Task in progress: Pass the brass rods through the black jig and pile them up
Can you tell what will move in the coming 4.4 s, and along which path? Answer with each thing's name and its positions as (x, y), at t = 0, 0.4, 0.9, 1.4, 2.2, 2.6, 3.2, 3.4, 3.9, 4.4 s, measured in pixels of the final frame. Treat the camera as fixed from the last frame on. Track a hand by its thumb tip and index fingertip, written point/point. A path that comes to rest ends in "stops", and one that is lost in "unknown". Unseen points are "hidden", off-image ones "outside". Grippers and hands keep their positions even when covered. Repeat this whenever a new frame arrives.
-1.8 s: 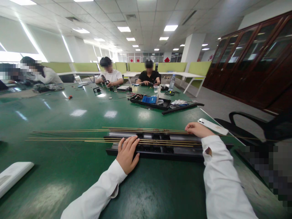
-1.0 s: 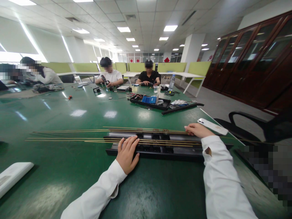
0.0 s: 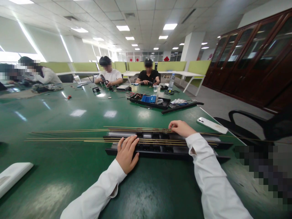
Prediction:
long thin brass rod: (180, 130) (182, 130) (184, 131) (186, 131) (188, 131) (190, 131) (192, 132) (193, 132) (195, 132) (196, 132)
right hand: (173, 129)/(169, 130) (174, 129)/(171, 130) (175, 129)/(173, 130) (177, 130)/(175, 130) (180, 130)/(178, 130) (180, 130)/(179, 129) (181, 129)/(182, 129) (181, 129)/(182, 130) (184, 129)/(185, 130) (183, 129)/(186, 131)

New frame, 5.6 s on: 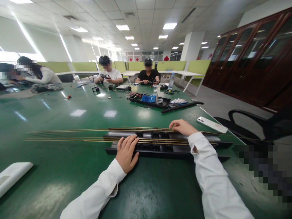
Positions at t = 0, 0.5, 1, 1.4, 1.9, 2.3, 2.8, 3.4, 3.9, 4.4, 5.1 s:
long thin brass rod: (199, 131) (202, 132) (204, 132) (206, 132) (208, 132) (209, 133) (212, 133) (213, 132) stops
right hand: (174, 129)/(170, 129) (176, 129)/(173, 129) (178, 129)/(175, 129) (180, 129)/(178, 129) (182, 129)/(180, 129) (182, 129)/(181, 130) (173, 126)/(172, 127) (171, 128)/(169, 129) (171, 128)/(169, 129) (173, 128)/(172, 129) (176, 128)/(174, 129)

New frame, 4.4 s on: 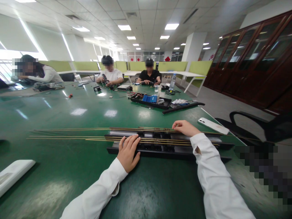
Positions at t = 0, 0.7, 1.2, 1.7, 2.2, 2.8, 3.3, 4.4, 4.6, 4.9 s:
long thin brass rod: (216, 133) (217, 134) (219, 134) (220, 135) (222, 135) (225, 135) (228, 137) (230, 130) (231, 120) (221, 119)
right hand: (175, 129)/(173, 129) (178, 129)/(175, 130) (180, 130)/(178, 130) (182, 130)/(181, 130) (186, 130)/(184, 130) (189, 131)/(188, 131) (194, 131)/(193, 131) (211, 124)/(209, 123) (218, 118)/(217, 114) (205, 114)/(200, 114)

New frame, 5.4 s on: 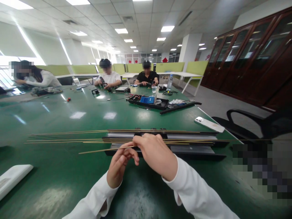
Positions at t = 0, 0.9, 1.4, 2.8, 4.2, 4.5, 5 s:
long thin brass rod: (167, 144) (148, 167) (153, 163) (150, 162) stops
left hand: (124, 155)/(133, 143) (96, 165)/(104, 159) (87, 173)/(89, 165) (131, 149)/(135, 139) (132, 148)/(136, 140) unknown
right hand: (138, 144)/(135, 147) (126, 181)/(123, 160) (129, 172)/(128, 163) (168, 130)/(166, 130) (170, 130)/(169, 128) (170, 131)/(170, 128) (173, 131)/(173, 128)

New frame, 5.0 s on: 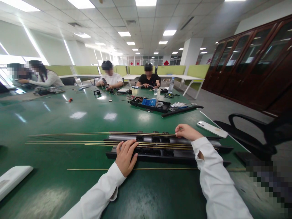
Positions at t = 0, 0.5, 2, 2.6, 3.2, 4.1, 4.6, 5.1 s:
long thin brass rod: (113, 133) (114, 132) (115, 132) (116, 132) (118, 133) (120, 132) (122, 132) (125, 133)
right hand: (176, 135)/(177, 132) (177, 135)/(178, 132) (172, 133)/(171, 134) (172, 134)/(171, 132) (175, 134)/(174, 133) (178, 135)/(179, 133) (181, 135)/(182, 133) (185, 135)/(185, 133)

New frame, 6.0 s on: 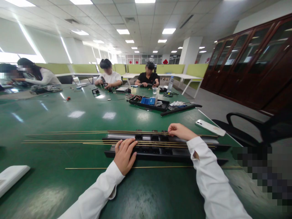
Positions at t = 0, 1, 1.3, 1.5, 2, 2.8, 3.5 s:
long thin brass rod: (124, 131) (127, 131) (130, 131) (130, 132) (131, 132) (133, 132) (136, 131)
right hand: (171, 133)/(169, 133) (174, 133)/(174, 134) (179, 133)/(179, 135) (177, 132)/(178, 133) (169, 133)/(170, 135) (172, 132)/(173, 135) (177, 132)/(177, 134)

